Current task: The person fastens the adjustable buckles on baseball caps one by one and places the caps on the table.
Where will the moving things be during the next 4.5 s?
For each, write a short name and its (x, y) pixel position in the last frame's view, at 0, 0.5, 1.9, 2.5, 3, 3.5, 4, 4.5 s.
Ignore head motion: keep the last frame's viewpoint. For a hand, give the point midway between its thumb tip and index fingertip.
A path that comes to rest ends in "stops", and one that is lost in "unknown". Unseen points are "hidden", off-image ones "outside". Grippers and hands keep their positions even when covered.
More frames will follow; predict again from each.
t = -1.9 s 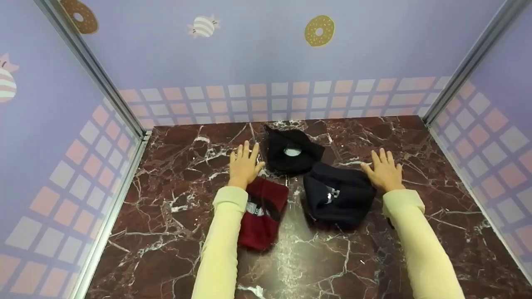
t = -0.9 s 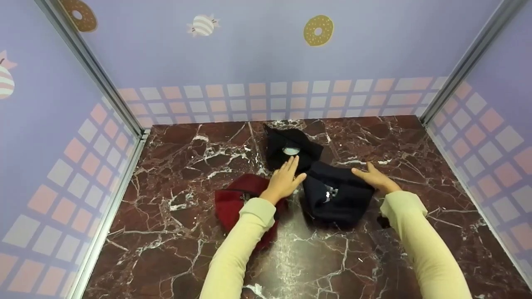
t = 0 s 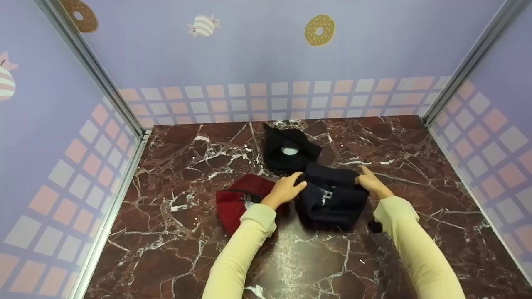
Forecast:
navy baseball cap with white R: (332, 196) (322, 196) (315, 196) stops
left hand: (301, 174) (292, 178) (290, 171) (301, 189) (305, 203) (303, 198) (302, 191) (297, 188)
right hand: (354, 170) (343, 170) (317, 168) (311, 188) (307, 187) (307, 185) (314, 179) (317, 173)

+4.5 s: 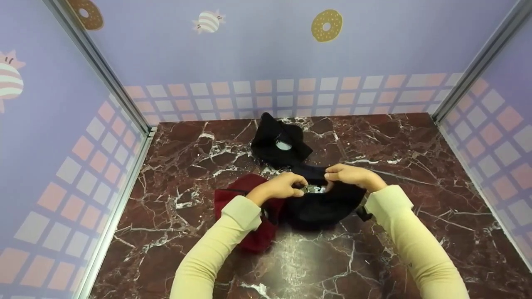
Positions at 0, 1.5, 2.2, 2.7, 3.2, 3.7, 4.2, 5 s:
right hand: (322, 172) (317, 195) (314, 199) (321, 190) (322, 174) (324, 165) (318, 170) (314, 186)

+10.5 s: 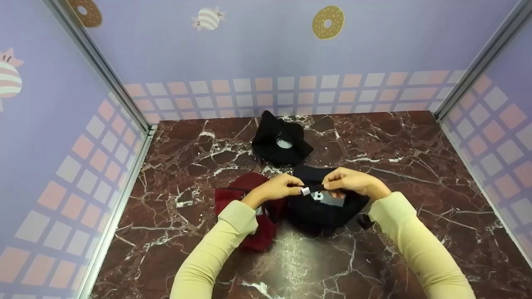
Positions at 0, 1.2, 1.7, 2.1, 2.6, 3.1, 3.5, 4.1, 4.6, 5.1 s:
left hand: (300, 188) (302, 188) (305, 187) (307, 187) (311, 193) (312, 195) (312, 194) (310, 195) (306, 198) (301, 184)
right hand: (322, 187) (324, 188) (318, 188) (316, 188) (314, 191) (314, 202) (316, 204) (317, 197) (332, 193) (346, 175)

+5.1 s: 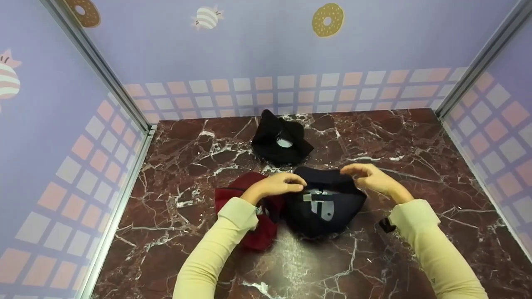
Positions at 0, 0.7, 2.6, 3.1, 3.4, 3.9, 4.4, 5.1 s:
navy baseball cap with white R: (323, 203) (322, 202) (316, 176) (313, 177) (312, 177) (313, 185) stops
left hand: (301, 184) (283, 185) (276, 166) unknown

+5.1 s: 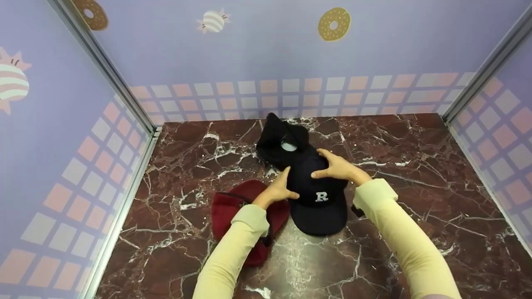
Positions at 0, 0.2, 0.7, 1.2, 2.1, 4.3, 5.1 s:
navy baseball cap with white R: (318, 191) (318, 194) (320, 202) (322, 213) (322, 216) (325, 208) (322, 201)
left hand: (291, 177) (290, 180) (291, 182) (290, 185) (296, 191) (292, 192) (283, 172)
right hand: (312, 159) (311, 162) (312, 170) (313, 180) (315, 175) (347, 178) (347, 165)

